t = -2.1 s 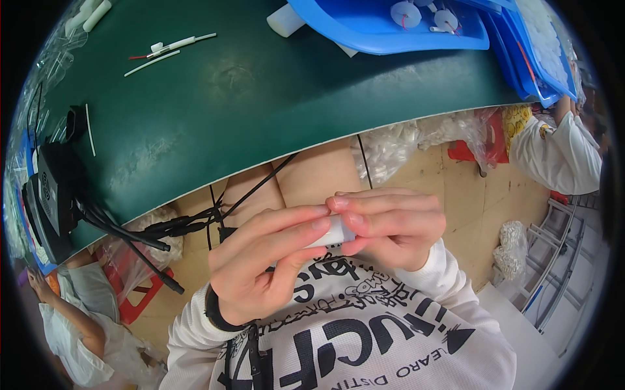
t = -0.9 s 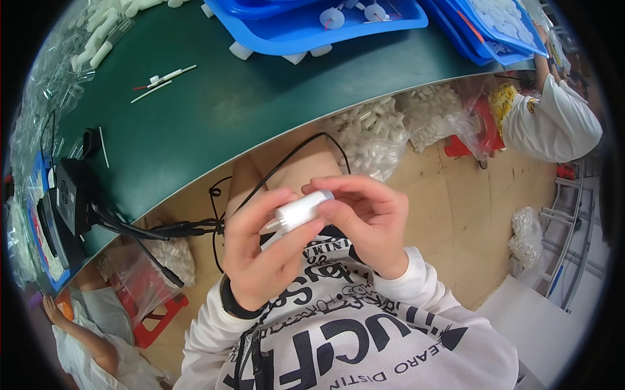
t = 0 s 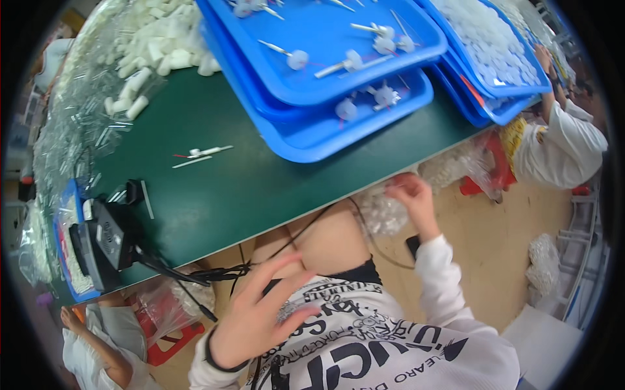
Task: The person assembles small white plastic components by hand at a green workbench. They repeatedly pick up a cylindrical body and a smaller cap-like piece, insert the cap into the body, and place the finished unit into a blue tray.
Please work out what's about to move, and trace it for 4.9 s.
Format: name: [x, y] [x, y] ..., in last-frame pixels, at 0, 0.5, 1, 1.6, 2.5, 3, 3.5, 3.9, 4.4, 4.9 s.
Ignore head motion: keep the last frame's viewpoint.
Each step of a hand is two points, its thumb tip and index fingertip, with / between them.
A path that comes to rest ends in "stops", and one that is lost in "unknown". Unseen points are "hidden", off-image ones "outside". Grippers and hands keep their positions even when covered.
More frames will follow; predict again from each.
white cylindrical body: hidden hidden hidden [115, 80] [242, 241] [292, 285] [313, 282] [308, 279] [313, 270] [326, 282]
translucent cap with stem and red wires: hidden hidden hidden hidden [402, 189] [387, 284] [352, 281] [339, 287] [355, 270] [358, 281]
clear plastic tube: hidden [154, 82] hidden hidden hidden hidden hidden hidden [254, 285] [272, 297]
left hand: [313, 311]/[309, 278] [148, 95]/[144, 84] [170, 53]/[161, 51] [92, 86]/[94, 79] [229, 262]/[201, 260] [265, 286]/[234, 284] [289, 276]/[272, 279] [289, 271]/[268, 276] [309, 279]/[273, 279] [322, 289]/[283, 287]
right hand: [389, 191]/[392, 177] [405, 157]/[417, 156] [442, 205]/[439, 197] outside [403, 216]/[391, 168] [386, 289]/[378, 276] [362, 292]/[362, 280] [339, 301]/[339, 276] [347, 279]/[349, 258] [343, 297]/[344, 268]

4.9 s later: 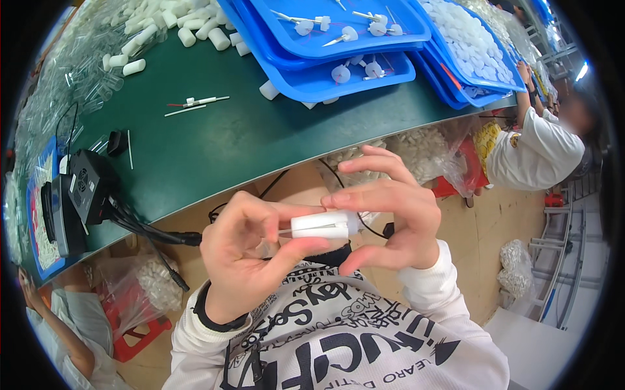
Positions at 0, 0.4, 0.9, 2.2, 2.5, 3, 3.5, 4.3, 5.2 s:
white cylindrical body: [319, 226] [336, 209] [334, 209] [293, 227] [298, 244] [292, 243] [286, 230] [296, 250] [288, 207]
translucent cap with stem and red wires: [353, 223] [371, 206] hidden [324, 222] [325, 233] [322, 233] [309, 218] [320, 246] [279, 192]
clear plastic tube: [260, 245] [297, 221] [302, 216] [288, 229] [294, 246] [288, 244] [283, 232] [292, 252] [289, 209]
left hand: [314, 236]/[273, 230] [315, 232]/[306, 206] [321, 230]/[312, 195] [306, 239]/[296, 206] [311, 250]/[305, 216] [311, 250]/[300, 215] [295, 231]/[290, 208] [307, 258]/[305, 238] [273, 203]/[290, 202]
right hand: [336, 247]/[338, 208] [346, 223]/[350, 197] [346, 217]/[336, 202] [331, 243]/[322, 208] [327, 244]/[318, 213] [323, 245]/[320, 220] [320, 231]/[308, 206] [323, 249]/[322, 235] [281, 216]/[274, 225]

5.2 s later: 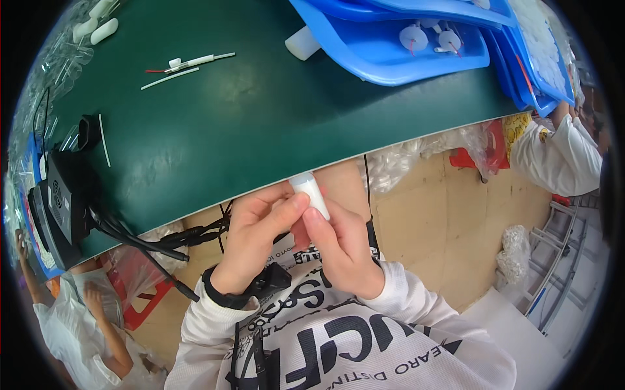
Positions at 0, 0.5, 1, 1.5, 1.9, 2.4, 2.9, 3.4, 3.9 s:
white cylindrical body: [312, 199] [307, 209] [302, 204] [300, 214] [313, 203] [323, 212] [307, 220] [328, 282] [333, 300]
translucent cap with stem and red wires: [302, 179] [302, 195] [294, 187] [295, 198] [303, 185] [307, 195] [317, 210] [358, 275] [361, 295]
clear plastic tube: [314, 202] [308, 212] [304, 208] [301, 218] [315, 207] [326, 215] [303, 225] [324, 284] [330, 301]
left hand: [295, 196]/[314, 189] [295, 202]/[307, 194] [287, 197]/[310, 198] [283, 204]/[305, 211] [292, 195]/[318, 185] [297, 200]/[335, 186] [325, 233]/[312, 203] [337, 283]/[331, 260] [345, 304]/[338, 283]
right hand: [306, 215]/[294, 219] [305, 220]/[284, 244] [303, 217]/[286, 245] [301, 227]/[283, 260] [303, 217]/[300, 229] [311, 228]/[329, 224] [363, 215]/[363, 183] [358, 288]/[354, 267] [374, 300]/[361, 287]

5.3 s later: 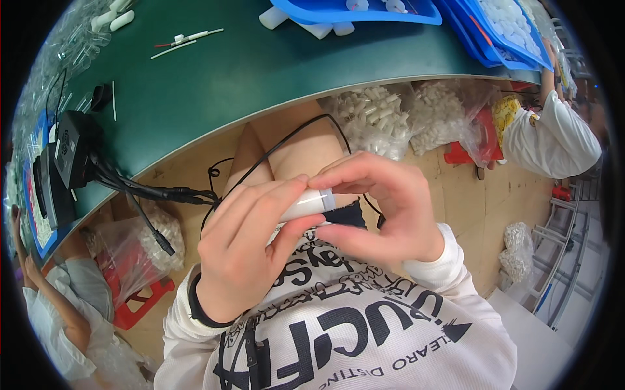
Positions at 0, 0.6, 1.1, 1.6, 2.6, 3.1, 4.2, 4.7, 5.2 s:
white cylindrical body: [304, 205] [331, 172] hidden hidden hidden hidden hidden hidden hidden
translucent cap with stem and red wires: [327, 199] [356, 172] hidden hidden hidden hidden hidden hidden hidden
clear plastic tube: [300, 206] [327, 172] hidden hidden hidden hidden hidden hidden hidden
white cylindrical body: [122, 20] [122, 20] [122, 20] [122, 20] outside hidden [314, 109] [295, 126] [313, 144]
translucent cap with stem and red wires: hidden hidden hidden hidden hidden hidden [391, 98] [355, 99] [353, 132]
clear plastic tube: hidden hidden hidden hidden hidden hidden hidden [231, 167] [246, 183]
left hand: [307, 215]/[296, 181] [313, 183]/[309, 169] [257, 268]/[239, 202] [93, 44]/[103, 29] [117, 37]/[121, 25] unknown
right hand: [332, 211]/[322, 185] [358, 174]/[354, 155] [381, 119]/[387, 114] [381, 134]/[388, 128] outside unknown

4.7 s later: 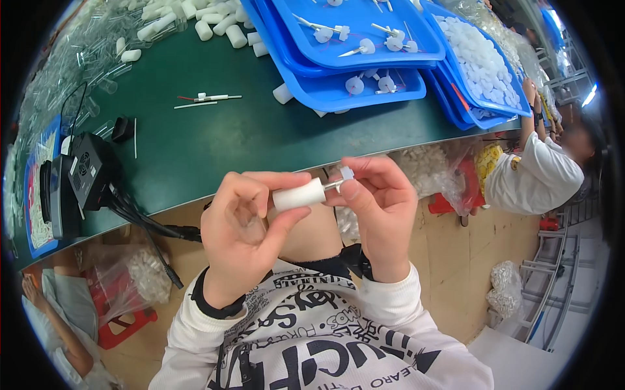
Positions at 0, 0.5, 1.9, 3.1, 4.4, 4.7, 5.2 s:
white cylindrical body: [299, 196] [311, 209] [332, 206] [337, 221] [308, 239] [308, 240] [304, 242]
translucent cap with stem and red wires: [346, 175] [343, 201] [364, 199] [364, 217] [328, 235] [321, 238] [316, 238]
clear plastic tube: [248, 224] [257, 237] [297, 214] [308, 225] [305, 240] [307, 241] [302, 244]
left hand: [305, 211]/[264, 212] [304, 222]/[269, 222] [308, 228]/[300, 199] [298, 236]/[304, 212] [304, 249]/[311, 219] [296, 251]/[308, 220] [297, 253]/[305, 220]
right hand: [340, 188]/[348, 159] [347, 203]/[345, 192] [341, 211]/[353, 190] [337, 226]/[334, 212] [333, 243]/[333, 217] [329, 248]/[325, 226] [324, 244]/[321, 229]

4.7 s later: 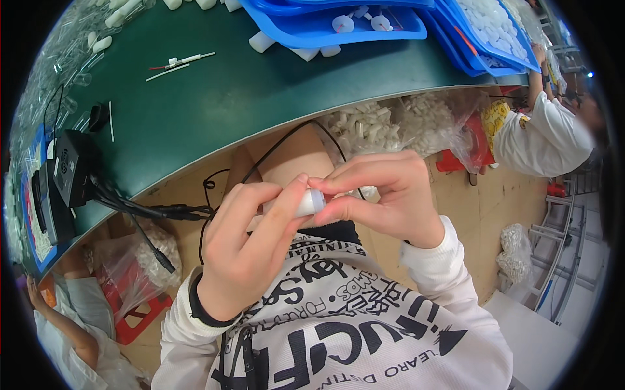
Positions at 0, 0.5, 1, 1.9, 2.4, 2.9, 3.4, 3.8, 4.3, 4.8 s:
white cylindrical body: [304, 204] [299, 207] [295, 209] [301, 217] [291, 224] [282, 187] [273, 173] [271, 180] [280, 179] [285, 184]
translucent cap with stem and red wires: [318, 200] [312, 201] [316, 194] [318, 207] [315, 214] [278, 165] [262, 155] [267, 167] [269, 169] [271, 173]
clear plastic tube: [302, 205] [297, 209] [291, 213] [299, 219] [287, 227] [284, 192] [275, 175] [272, 182] [282, 181] [287, 186]
left hand: [292, 217]/[301, 180] [294, 220]/[297, 180] [304, 220]/[302, 188] [301, 230]/[300, 201] [294, 233]/[305, 225] [273, 181]/[297, 173] [257, 164]/[283, 161] [254, 172]/[276, 165] [259, 172]/[281, 158] [263, 167]/[298, 157]
right hand: [329, 211]/[323, 186] [322, 207]/[317, 189] [342, 192]/[328, 155] [329, 215]/[317, 199] [329, 235]/[321, 187] [300, 159]/[303, 149] [273, 187]/[266, 195] [272, 188]/[262, 215] [273, 190]/[272, 198] [275, 202]/[295, 191]

